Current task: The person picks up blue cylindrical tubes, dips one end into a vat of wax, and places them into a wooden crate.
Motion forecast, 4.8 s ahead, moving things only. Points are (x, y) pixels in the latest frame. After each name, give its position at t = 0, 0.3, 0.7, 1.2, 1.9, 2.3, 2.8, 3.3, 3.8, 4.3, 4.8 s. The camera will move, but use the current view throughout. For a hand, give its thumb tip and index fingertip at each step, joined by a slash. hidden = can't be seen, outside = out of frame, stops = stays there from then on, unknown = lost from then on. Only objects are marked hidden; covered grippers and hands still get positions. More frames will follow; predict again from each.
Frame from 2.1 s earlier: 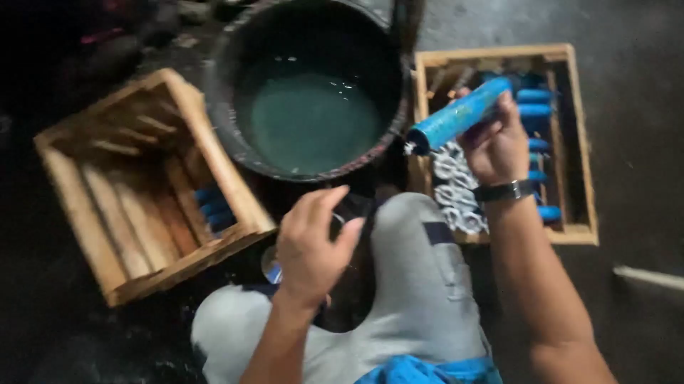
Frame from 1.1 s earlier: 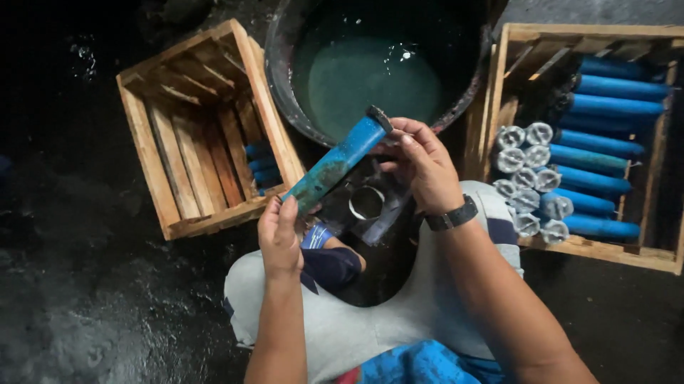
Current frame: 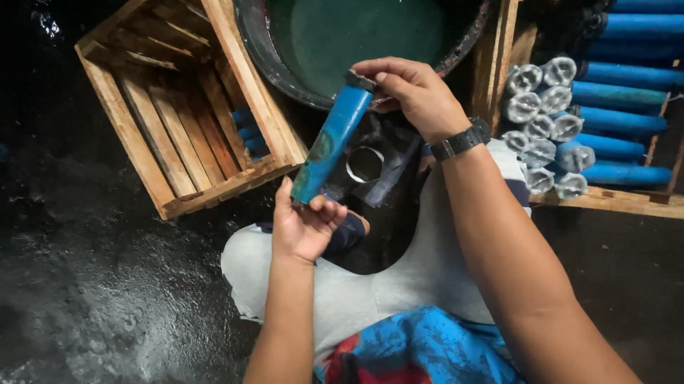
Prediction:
blue tube with green stains: (332, 139) (334, 140) (322, 146) (317, 156) (316, 149) (328, 158) (354, 161) (356, 163) (348, 168) (347, 168) (342, 158)
left hand: (285, 180)/(314, 193) (289, 185)/(317, 196) (302, 206)/(275, 196) (288, 226)/(250, 207) (295, 216)/(250, 197) (323, 177)/(300, 169) (357, 171)/(340, 156) (358, 174)/(342, 159) (348, 180)/(332, 168) (343, 184)/(330, 171) (335, 175)/(320, 161)
right hand: (378, 74)/(355, 71) (378, 70)/(355, 70) (370, 85)/(348, 64) (388, 99)/(357, 64) (387, 92)/(353, 56) (440, 23)/(432, 20) (419, 25)/(407, 24) (405, 32)/(392, 24) (404, 38)/(393, 33) (425, 30)/(411, 23) (455, 17)/(439, 3)

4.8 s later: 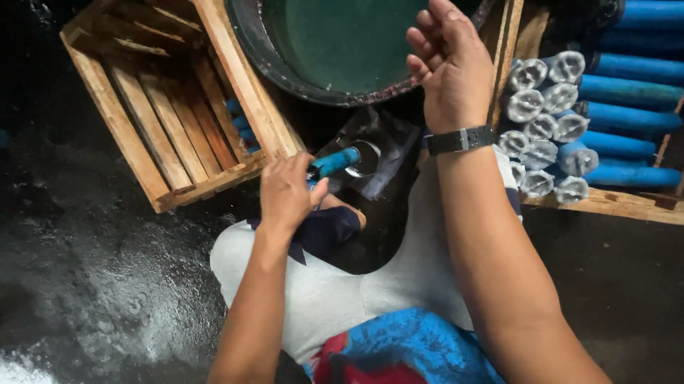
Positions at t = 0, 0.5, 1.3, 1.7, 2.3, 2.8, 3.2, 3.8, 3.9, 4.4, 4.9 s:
blue tube with green stains: (333, 163) (320, 68) (331, 55) (305, 51) (325, 155) (351, 159) (350, 160) (338, 170) (332, 168) (314, 69) (342, 69)
left hand: (326, 181)/(311, 166) (316, 79)/(295, 61) (327, 64)/(306, 45) (298, 65)/(275, 45) (314, 167)/(293, 157) (352, 170)/(336, 157) (353, 170)/(337, 159) (333, 186)/(319, 170) (327, 184)/(311, 168) (311, 76)/(288, 60) (339, 72)/(322, 55)
right hand: (452, 20)/(436, 3) (463, 11)/outside (455, 9)/outside (450, 19)/(439, 6) (452, 16)/(438, 12) (449, 17)/(433, 12) (447, 16)/(430, 11) (445, 19)/(431, 8) (443, 21)/(429, 7) (433, 17)/(417, 6) (429, 12)/outside

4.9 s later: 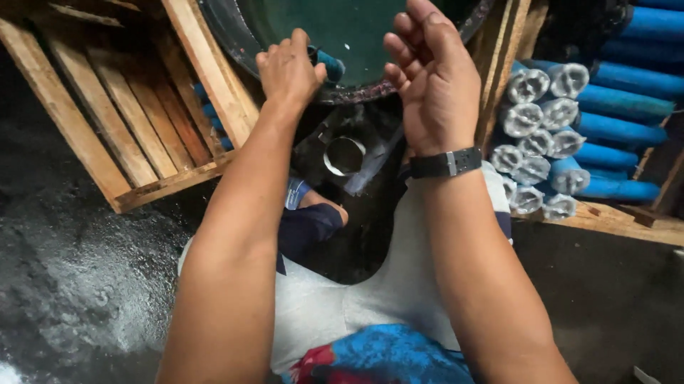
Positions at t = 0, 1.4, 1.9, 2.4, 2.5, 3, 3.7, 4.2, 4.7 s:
blue tube with green stains: (326, 64) (334, 168) (334, 166) (323, 178) (321, 178) (295, 94) (328, 56) (300, 65) (303, 141)
left hand: (322, 67)/(303, 47) (336, 182)/(320, 167) (332, 180)/(316, 165) (320, 193)/(304, 178) (320, 194)/(303, 178) (290, 95)/(262, 82) (325, 53)/(301, 38) (288, 74)/(260, 48) (286, 148)/(264, 132)
right hand: (434, 26)/(415, 5) (432, 34)/(418, 22) (433, 31)/(414, 17) (440, 36)/(422, 21) (441, 34)/(422, 22) (447, 24)/(428, 10) (444, 11)/outside (446, 26)/(425, 11) (448, 29)/(427, 15)

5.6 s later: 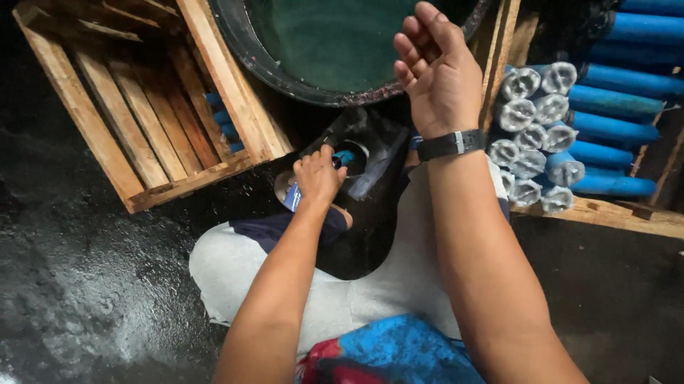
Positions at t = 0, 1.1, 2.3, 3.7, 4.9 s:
blue tube with green stains: (342, 159) (334, 171) (336, 58) (320, 72) (171, 64)
left hand: (343, 170)/(329, 157) (327, 188)/(313, 167) (333, 60)/(313, 44) (326, 92)/(305, 72) (169, 60)/(169, 55)
right hand: (438, 22)/(421, 9) (443, 22)/(428, 13) (460, 10)/outside (330, 79)/(330, 65) unknown

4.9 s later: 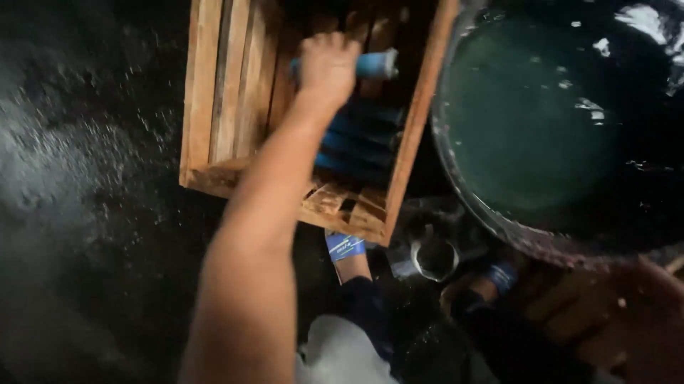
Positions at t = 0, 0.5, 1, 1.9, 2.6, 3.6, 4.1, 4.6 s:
blue tube with green stains: (344, 66) (370, 79) hidden hidden hidden hidden (372, 123) (372, 123)
left hand: (347, 62)/(349, 54) (373, 85)/(381, 73) (374, 85)/(374, 70) outside/(465, 352) outside/(473, 353) outside outside outside

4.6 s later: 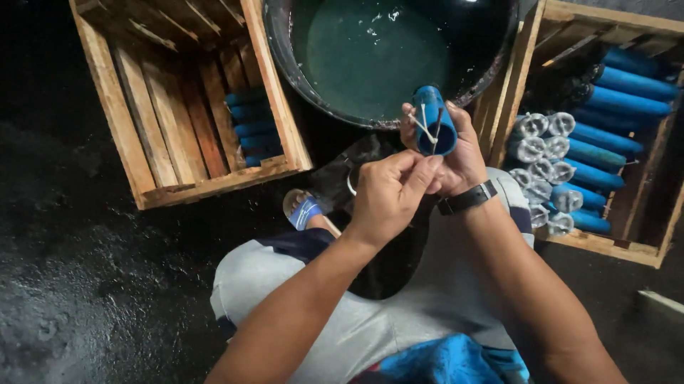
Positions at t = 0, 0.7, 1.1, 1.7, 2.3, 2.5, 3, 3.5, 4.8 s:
blue tube with white wick: (433, 121) (431, 120) (447, 110) (437, 110) (418, 106) (361, 117) (376, 181) (371, 183) (376, 167)
left hand: (436, 153)/(435, 182) (437, 152)/(444, 177) (429, 162)/(415, 158) (367, 143)/(392, 162) (362, 135)/(376, 152) (340, 134)/(321, 121) (374, 189)/(360, 179) (372, 196)/(361, 182) (374, 171)/(352, 160)
right hand: (444, 104)/(410, 107) (443, 108)/(410, 109) (470, 96)/(444, 93) (464, 108)/(461, 86) (462, 100)/(461, 85) (523, 95)/(507, 88) (532, 95)/(507, 85) (522, 94)/(499, 86) (544, 63)/(517, 57)

